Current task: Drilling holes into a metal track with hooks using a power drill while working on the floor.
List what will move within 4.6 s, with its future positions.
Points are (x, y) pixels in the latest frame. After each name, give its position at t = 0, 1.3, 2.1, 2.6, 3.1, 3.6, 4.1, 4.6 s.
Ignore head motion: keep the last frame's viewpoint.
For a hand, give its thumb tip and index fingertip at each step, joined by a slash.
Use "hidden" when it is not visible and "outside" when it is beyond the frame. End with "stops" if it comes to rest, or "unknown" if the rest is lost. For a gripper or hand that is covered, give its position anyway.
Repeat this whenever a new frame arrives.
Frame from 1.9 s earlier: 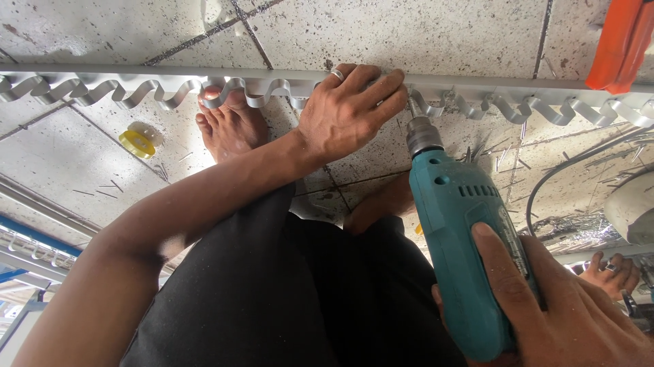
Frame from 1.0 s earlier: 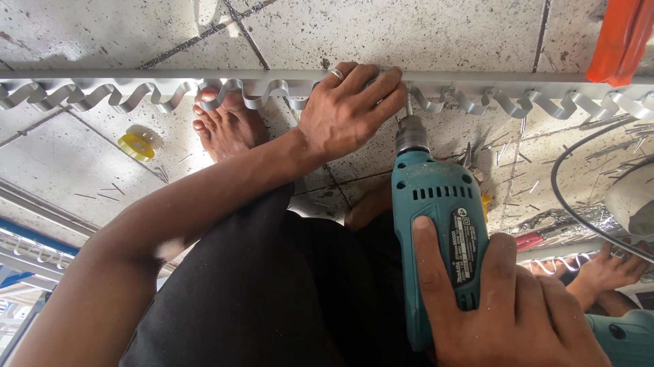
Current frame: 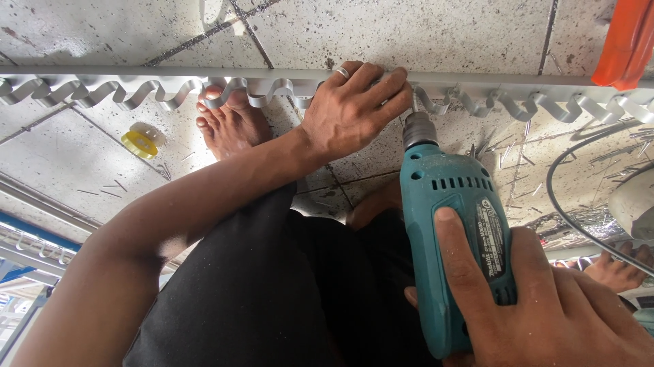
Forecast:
teal power drill: (456, 230) (476, 263) (441, 240) (439, 242) (434, 240) (424, 231) (428, 222) (429, 221)
metal track with wavy hooks: (329, 87) (341, 79) (309, 75) (315, 76) (351, 76) (359, 71) (352, 74) (350, 74)
left hand: (394, 93)/(405, 88) (359, 86)/(377, 63) (358, 77)/(363, 67) (359, 82)/(368, 71) (366, 84)/(380, 71) (367, 85)/(382, 68) (366, 79)/(380, 67) (364, 83)/(376, 69)
right hand: (434, 297)/(446, 205) (472, 342)/(496, 252) (438, 324)/(462, 242) (435, 322)/(464, 241) (459, 328)/(455, 242) (444, 313)/(436, 237) (455, 289)/(439, 230) (446, 285)/(434, 223)

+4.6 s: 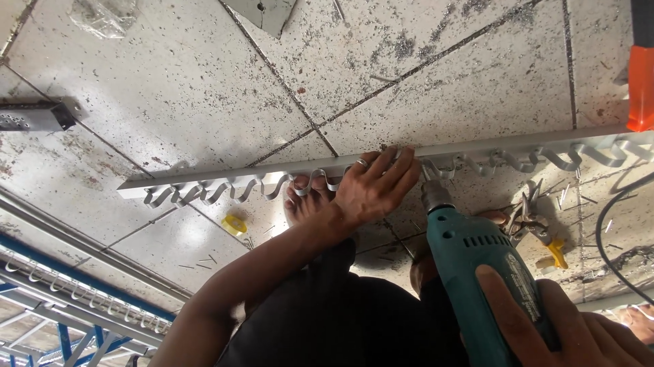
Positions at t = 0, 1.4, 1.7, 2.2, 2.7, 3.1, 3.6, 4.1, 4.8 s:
teal power drill: (478, 275) (472, 278) (486, 288) (490, 301) (491, 305) (493, 300) (483, 288) (479, 279) (480, 277)
left hand: (405, 165)/(414, 158) (404, 170)/(415, 160) (399, 171)/(413, 160) (381, 186)/(398, 164) (362, 170)/(365, 167) (400, 173)/(408, 156) stops
right hand: (506, 337)/(483, 278) (469, 337)/(481, 263) outside/(499, 292) outside/(504, 307) outside/(505, 304) outside/(509, 296) (496, 363)/(506, 285) outside/(497, 277) outside/(494, 283)

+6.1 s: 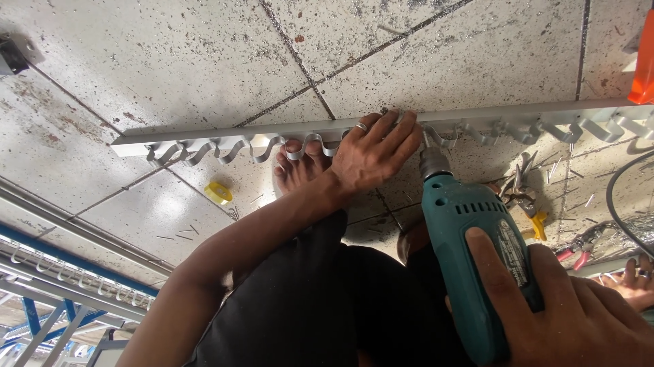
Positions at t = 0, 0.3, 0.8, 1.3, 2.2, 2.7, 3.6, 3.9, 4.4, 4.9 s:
teal power drill: (472, 248) (473, 244) (504, 262) (486, 277) (499, 277) (506, 260) (498, 240) (487, 239) (488, 239) (491, 234)
metal track with wavy hooks: (399, 126) (396, 129) (399, 124) (404, 125) (420, 102) (413, 105) (410, 104) (407, 102) (410, 106) (409, 108)
left hand: (408, 136)/(417, 124) (409, 137)/(417, 126) (402, 134)/(413, 123) (346, 129)/(348, 115) (385, 109)/(399, 98) (409, 127)/(418, 98) (415, 106)/(421, 100) stops
right hand: (470, 309)/(478, 232) (471, 305)/(486, 222) (505, 335)/(533, 263) (511, 364)/(511, 281) (505, 354)/(535, 279) (504, 332)/(537, 261) (505, 307)/(529, 238) (532, 301)/(503, 238) (517, 294)/(492, 227) (490, 327)/(505, 221)

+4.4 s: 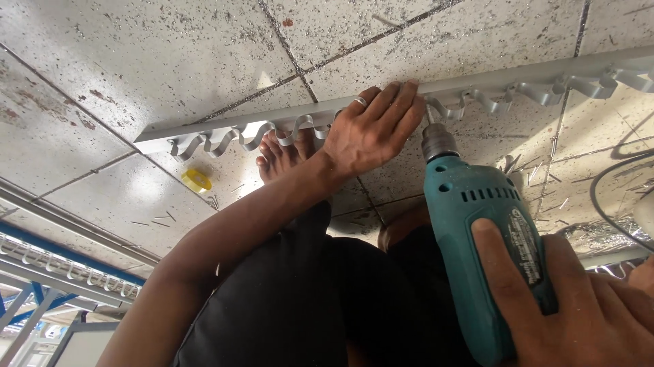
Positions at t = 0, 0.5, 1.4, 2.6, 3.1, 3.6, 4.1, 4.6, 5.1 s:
teal power drill: (480, 240) (483, 234) outside (538, 254) (460, 243) (452, 237) (448, 233) (415, 236) (426, 234)
metal track with wavy hooks: (404, 101) (403, 103) (417, 104) (389, 100) (387, 104) (385, 105) (383, 101) (379, 99) (378, 99)
left hand: (408, 104)/(415, 96) (409, 103)/(414, 97) (397, 117)/(408, 99) (356, 124)/(367, 103) (361, 121)/(370, 103) stops
right hand: (506, 293)/(485, 228) (479, 326)/(498, 223) outside (541, 285)/(577, 202) (473, 322)/(493, 238) (468, 317)/(482, 229) (473, 342)/(468, 233) (451, 259)/(399, 229) (492, 278)/(419, 225)

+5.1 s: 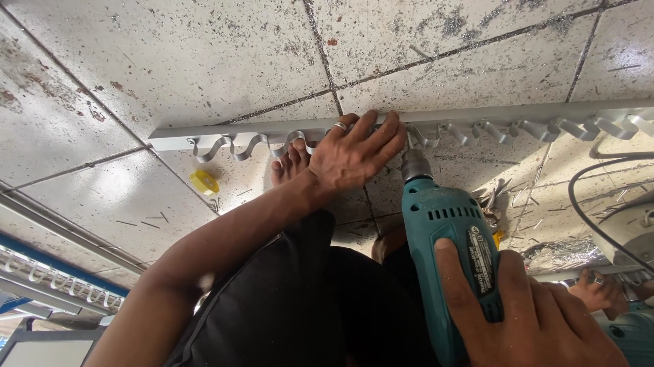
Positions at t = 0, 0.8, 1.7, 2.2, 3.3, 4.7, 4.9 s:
teal power drill: (450, 251) (453, 254) (471, 267) (492, 283) (469, 271) (439, 255) (434, 253)
metal track with wavy hooks: (407, 122) (405, 124) (418, 121) (431, 132) (426, 131) (416, 130) (413, 130)
left hand: (385, 136)/(401, 124) (383, 134)/(401, 126) (385, 133)/(402, 122) (347, 140)/(349, 124) (387, 138)/(394, 128) stops
right hand: (506, 295)/(448, 243) (499, 294)/(448, 249) (514, 339)/(482, 280) (504, 355)/(513, 279) (476, 328)/(507, 265) (467, 316)/(443, 245) (475, 285)/(433, 238)

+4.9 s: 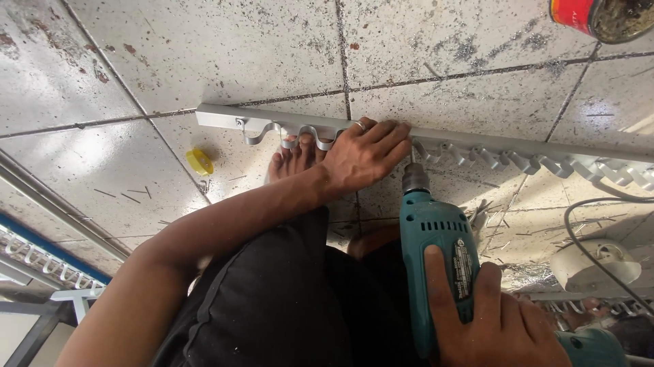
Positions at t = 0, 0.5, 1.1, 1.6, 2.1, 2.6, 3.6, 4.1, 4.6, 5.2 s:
teal power drill: (437, 257) (447, 256) (447, 248) (451, 282) (440, 282) (423, 263) (417, 256) (390, 254) (399, 254) (399, 246)
metal track with wavy hooks: (425, 143) (423, 142) (422, 140) (423, 142) (416, 143) (409, 143) (407, 143) stops
left hand: (397, 146)/(405, 138) (395, 148)/(405, 137) (395, 148)/(406, 138) (395, 143)/(401, 137) (352, 145)/(361, 128) (354, 148)/(367, 134) (356, 148)/(372, 134) (359, 146)/(367, 136) stops
right hand: (471, 290)/(440, 243) (431, 308)/(457, 242) (432, 304)/(458, 237) (452, 352)/(474, 274) (441, 348)/(460, 277) (430, 334)/(438, 259) (420, 322)/(432, 252) (413, 295)/(387, 244) (410, 326)/(398, 240) (408, 321)/(398, 236)

